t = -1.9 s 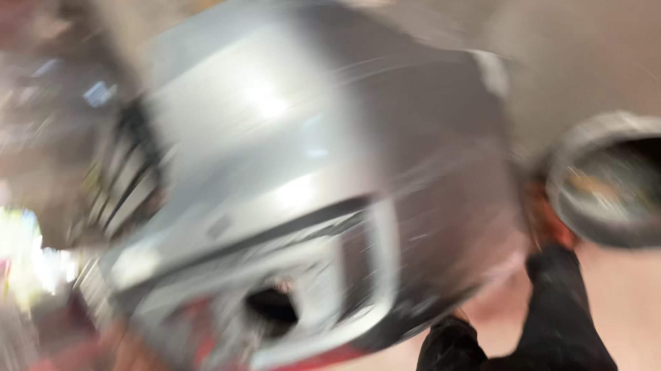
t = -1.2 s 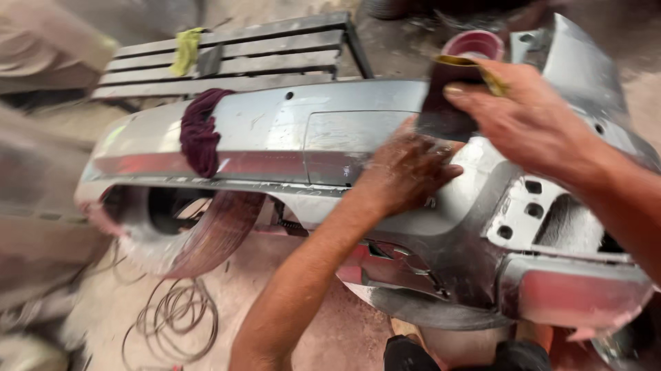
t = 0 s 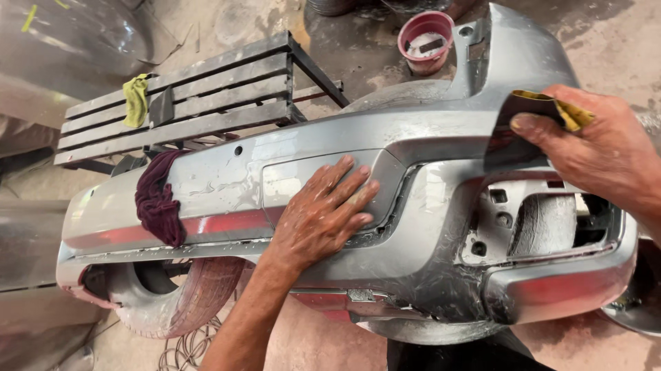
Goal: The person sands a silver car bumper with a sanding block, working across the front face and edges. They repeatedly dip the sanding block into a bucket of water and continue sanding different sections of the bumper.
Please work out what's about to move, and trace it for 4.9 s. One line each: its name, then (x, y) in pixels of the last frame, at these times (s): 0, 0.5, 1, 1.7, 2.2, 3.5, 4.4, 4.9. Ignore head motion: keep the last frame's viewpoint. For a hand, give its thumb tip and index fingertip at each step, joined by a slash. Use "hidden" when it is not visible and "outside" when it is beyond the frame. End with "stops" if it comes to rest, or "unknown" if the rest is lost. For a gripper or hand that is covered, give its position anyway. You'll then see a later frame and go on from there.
folded grey and yellow sandpaper: (529, 129) (469, 175) (400, 194) (405, 171) (483, 189) (421, 217) (318, 200) (317, 195)
left hand: (371, 215)/(377, 182) (349, 215)/(358, 183) (311, 213)/(323, 181) (310, 212)/(324, 183) (360, 214)/(374, 164) (351, 255)/(346, 211) (344, 220)/(360, 206) (337, 229)/(363, 205)
right hand: (519, 127)/(521, 119) (465, 168)/(461, 145) (403, 217)/(400, 173) (411, 200)/(406, 151) (478, 199)/(485, 156) (404, 216)/(412, 185) (443, 164)/(462, 133) (434, 176)/(449, 143)

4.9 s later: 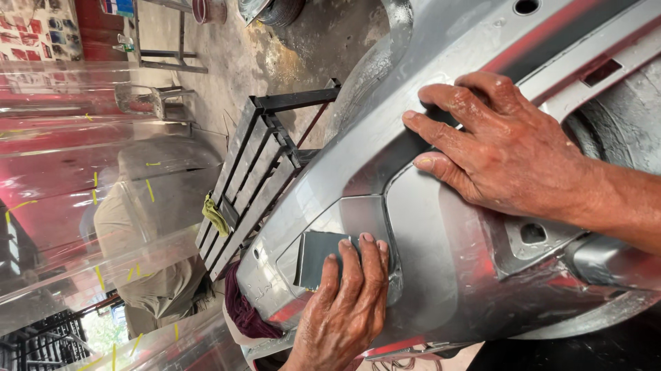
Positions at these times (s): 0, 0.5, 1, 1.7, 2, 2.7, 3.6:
folded grey and yellow sandpaper: (324, 261) (329, 260) (330, 240) (320, 240) (320, 246) (324, 230) (319, 262)
left hand: (367, 277)/(375, 238) (375, 264)/(370, 220) (373, 251)/(371, 204) (356, 245)/(351, 204) (347, 244)/(342, 205) (363, 242)/(358, 198) (351, 253)/(347, 210)

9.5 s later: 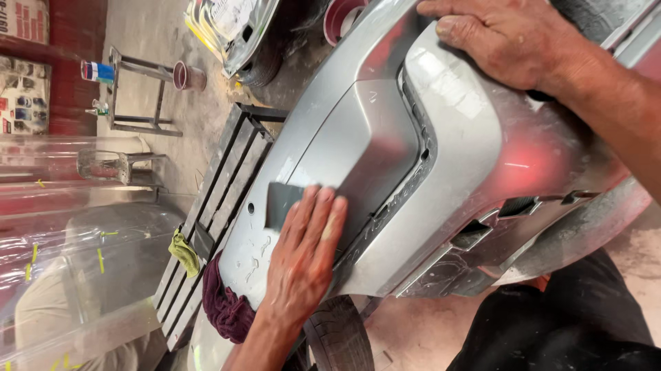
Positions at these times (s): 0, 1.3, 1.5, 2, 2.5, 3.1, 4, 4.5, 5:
folded grey and yellow sandpaper: (290, 208) (285, 139) (308, 89) (319, 66) (284, 196) (294, 219) (327, 165) (328, 170) (333, 144)
left hand: (325, 227)/(344, 185) (326, 143)/(340, 104) (338, 113)/(362, 70) (341, 95)/(368, 55) (314, 237)/(330, 199) (334, 253)/(351, 216) (362, 222)/(382, 179) (370, 216)/(391, 173) (377, 190)/(393, 146)

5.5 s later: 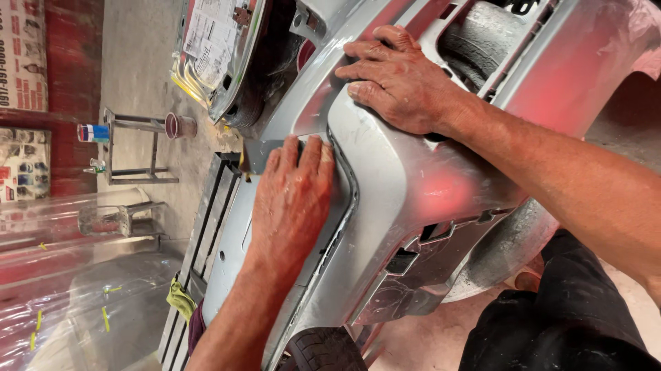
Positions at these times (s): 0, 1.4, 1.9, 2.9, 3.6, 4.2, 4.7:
folded grey and yellow sandpaper: (268, 159) (241, 172) (260, 166) (283, 187) (288, 172) (185, 187) (344, 282)
left hand: (317, 181)/(317, 148) (302, 181)/(298, 146) (319, 177)/(322, 143) (325, 232)/(334, 193) (335, 211)/(341, 171) (228, 204)/(237, 159) outside
right hand: (352, 92)/(339, 73) (342, 95)/(332, 72) (343, 93)/(332, 70) (357, 85)/(344, 70) (355, 84)/(341, 65) (350, 79)/(335, 60) (356, 288)/(310, 248)

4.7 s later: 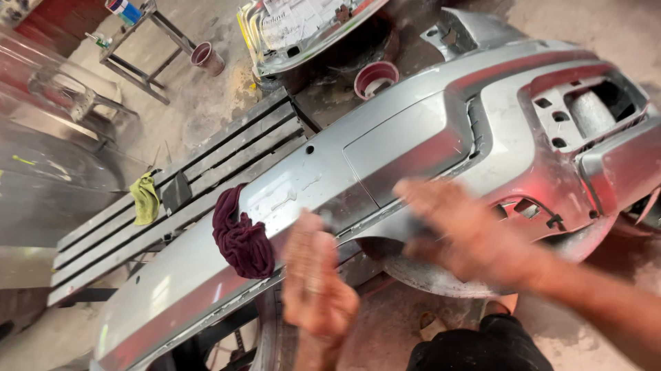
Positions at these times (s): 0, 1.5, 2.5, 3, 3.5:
folded grey and yellow sandpaper: (421, 227) hidden (442, 143) (441, 147) (432, 148)
left hand: (327, 253)/(324, 230) (492, 225)/(489, 224) (295, 201)/(269, 198) (297, 201)/(276, 195) (297, 204)/(282, 198)
right hand: (421, 239)/(417, 184) (470, 176)/(455, 165) (439, 159)/(441, 132) (435, 168)/(437, 142) (427, 175)/(438, 145)

